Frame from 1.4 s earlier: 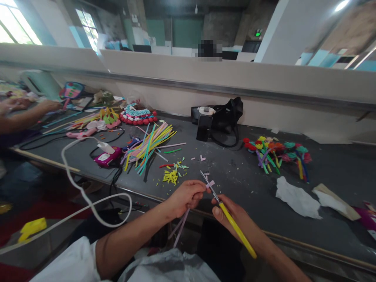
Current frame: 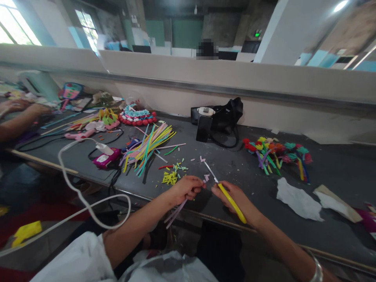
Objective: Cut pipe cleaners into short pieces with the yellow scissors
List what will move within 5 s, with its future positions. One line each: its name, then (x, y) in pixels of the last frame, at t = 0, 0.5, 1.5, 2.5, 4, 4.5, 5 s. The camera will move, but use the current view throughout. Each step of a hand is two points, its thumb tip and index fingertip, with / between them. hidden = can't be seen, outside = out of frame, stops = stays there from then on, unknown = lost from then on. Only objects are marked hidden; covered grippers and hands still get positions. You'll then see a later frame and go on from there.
yellow-handled scissors: (223, 190) (224, 197) (224, 211) (221, 196) (223, 215) (220, 210) (219, 195)
bunch of lilac pipe cleaners: (184, 202) (185, 223) (186, 211) (186, 203) (185, 212) (185, 208) (187, 199)
left hand: (207, 184)/(205, 188) (211, 203)/(213, 212) (204, 189)/(207, 191) (205, 184)/(205, 187) (205, 189)/(204, 192) (206, 190)/(205, 193) (207, 184)/(203, 186)
right hand: (212, 189)/(215, 191) (212, 200)/(213, 189) (213, 208)/(212, 205) (207, 193)/(217, 201) (210, 214)/(210, 208) (208, 205)/(212, 208) (206, 195)/(216, 202)

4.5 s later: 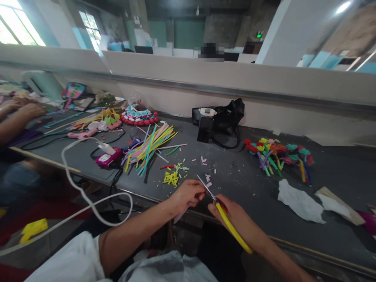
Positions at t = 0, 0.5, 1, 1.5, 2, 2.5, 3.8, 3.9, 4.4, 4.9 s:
yellow-handled scissors: (221, 210) (220, 196) (229, 198) (228, 204) (228, 208) (223, 215) (231, 191) (229, 195) (228, 203) (224, 223)
bunch of lilac pipe cleaners: (186, 208) (188, 199) (190, 217) (201, 215) (194, 194) (192, 200) (195, 201) (199, 206) (205, 205) (202, 195)
left hand: (207, 191)/(206, 194) (208, 184)/(204, 187) (214, 202)/(213, 209) (214, 211)/(212, 219) (204, 188)/(204, 192) (207, 192)/(207, 195) (210, 194)/(208, 198) (213, 203)/(211, 207) (208, 205)/(207, 211) (207, 197)/(207, 200)
right hand: (209, 205)/(213, 209) (207, 195)/(217, 202) (214, 202)/(215, 188) (218, 207)/(215, 195) (216, 203)/(215, 199) (211, 211)/(210, 207) (215, 191)/(218, 185) (213, 197)/(215, 186) (214, 202)/(215, 194) (210, 220)/(212, 216)

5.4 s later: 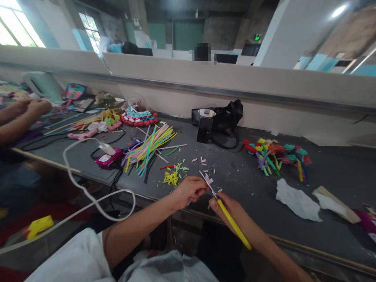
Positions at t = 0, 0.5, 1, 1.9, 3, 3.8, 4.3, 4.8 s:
yellow-handled scissors: (222, 207) (220, 192) (226, 195) (227, 216) (222, 197) (225, 195) (228, 196) (229, 214)
bunch of lilac pipe cleaners: (203, 186) (201, 179) (209, 204) (205, 187) (207, 181) (210, 203) (207, 205) (205, 187)
left hand: (208, 187)/(207, 190) (208, 180)/(206, 183) (215, 204)/(213, 210) (205, 190)/(206, 194) (206, 183)/(208, 186) (217, 202)/(214, 210) (208, 204)/(210, 212) (204, 188)/(203, 193)
right hand: (210, 200)/(212, 206) (207, 191)/(216, 197) (213, 199)/(213, 189) (214, 212)/(214, 210) (208, 195)/(217, 203) (212, 198)/(213, 190) (217, 197)/(216, 190) (217, 210)/(216, 214)

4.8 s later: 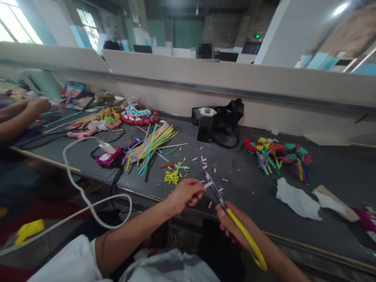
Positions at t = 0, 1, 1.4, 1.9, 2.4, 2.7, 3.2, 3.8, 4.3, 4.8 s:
yellow-handled scissors: (230, 213) (225, 203) (225, 191) (233, 187) (228, 193) (230, 193) (229, 214) (225, 213) (222, 205) (232, 210)
bunch of lilac pipe cleaners: (207, 186) (210, 185) (209, 179) (214, 187) (211, 202) (211, 201) (206, 184) (209, 189) (207, 184) hidden
left hand: (205, 187)/(204, 192) (212, 187)/(211, 191) (212, 180)/(211, 182) (216, 187)/(213, 187) (214, 198)/(213, 198) (211, 200)/(209, 206) (205, 188)/(204, 192) (208, 192)/(207, 196) (206, 186)/(206, 189) (208, 183)/(206, 183)
right hand: (218, 209)/(217, 213) (214, 198)/(218, 209) (213, 185)/(218, 196) (218, 185)/(219, 183) (215, 195)/(214, 186) (219, 194)/(217, 186) (217, 207)/(214, 212) (213, 205)/(212, 216) (211, 194)/(211, 206) (226, 197)/(221, 206)

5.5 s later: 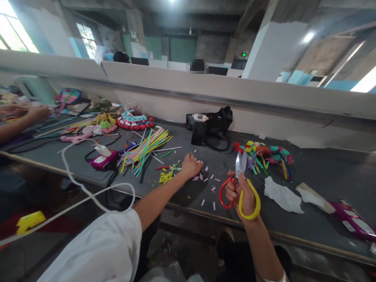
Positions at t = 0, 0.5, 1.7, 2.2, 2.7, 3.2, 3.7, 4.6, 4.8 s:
yellow-handled scissors: (240, 186) (241, 189) (234, 185) (239, 188) (239, 190) (230, 189) (226, 181) (216, 200) (215, 199)
short lilac pipe cleaner piece: hidden hidden hidden hidden hidden (212, 181) (211, 178) (204, 173) (204, 173)
left hand: (200, 161)/(195, 157) (199, 151)/(193, 148) (207, 163)/(206, 162) (213, 176)/(215, 172) (195, 174)/(193, 174) (209, 179)/(209, 182) (212, 182)/(210, 185) (206, 172)/(204, 174) (206, 173)/(204, 174)
right hand: (240, 174)/(230, 174) (240, 179)/(231, 179) (231, 177)/(226, 177) (234, 179)/(228, 178) (227, 185)/(229, 179) (218, 184)/(223, 176) (214, 178)/(218, 170) (211, 196)/(213, 187) (210, 197)/(212, 188)

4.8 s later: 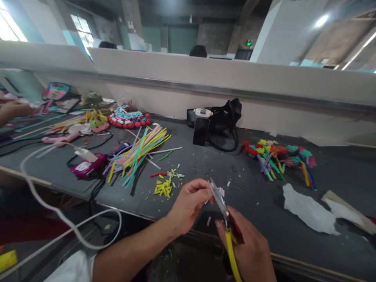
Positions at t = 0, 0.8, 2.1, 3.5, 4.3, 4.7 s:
yellow-handled scissors: (227, 226) (227, 228) (255, 224) (230, 226) stops
short lilac pipe cleaner piece: (212, 192) (213, 195) (227, 217) (212, 195) stops
left hand: (214, 192)/(211, 192) (215, 193)/(212, 194) (223, 220)/(224, 222) (215, 194)/(213, 197) (215, 197)/(212, 200) (215, 197)/(212, 200)
right hand: (220, 223)/(222, 208) (221, 224)/(220, 212) (234, 214)/(239, 204) (229, 224)/(227, 211) stops

